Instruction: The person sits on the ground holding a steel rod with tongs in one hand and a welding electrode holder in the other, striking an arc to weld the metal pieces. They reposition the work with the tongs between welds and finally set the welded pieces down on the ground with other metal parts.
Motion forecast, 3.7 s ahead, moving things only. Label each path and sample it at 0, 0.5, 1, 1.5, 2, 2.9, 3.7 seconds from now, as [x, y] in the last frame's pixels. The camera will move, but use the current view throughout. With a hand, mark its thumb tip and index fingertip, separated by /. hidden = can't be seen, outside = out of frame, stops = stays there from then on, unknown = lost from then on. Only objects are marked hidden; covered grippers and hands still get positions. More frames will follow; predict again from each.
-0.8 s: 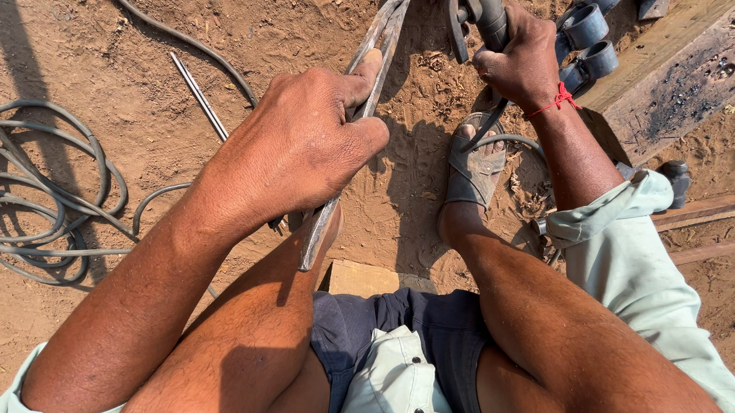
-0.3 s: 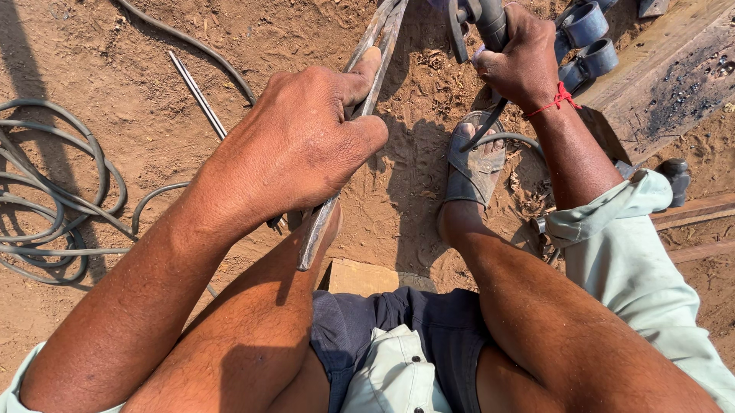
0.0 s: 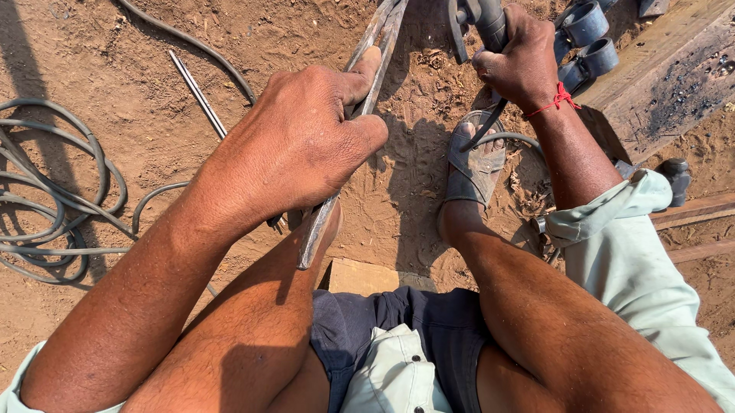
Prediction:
long steel tongs: [365, 96] [365, 95] [365, 95] [327, 79] [337, 99] [391, 88] [391, 88]
welding electrode holder with cable: [489, 23] [489, 24] [488, 27] [617, 59] [620, 95] [620, 131] [658, 133]
left hand: [371, 125]/[359, 114] [370, 126]/[361, 106] [371, 127]/[362, 109] [311, 134]/[306, 90] [345, 122]/[344, 130] [615, 126]/[603, 159] [693, 126]/[651, 162]
right hand: [470, 46]/[477, 13] [477, 49]/[488, 27] [475, 47]/[489, 30] [572, 85]/[583, 69] [583, 109]/[586, 103] [623, 169]/[583, 155] [640, 128]/[619, 141]

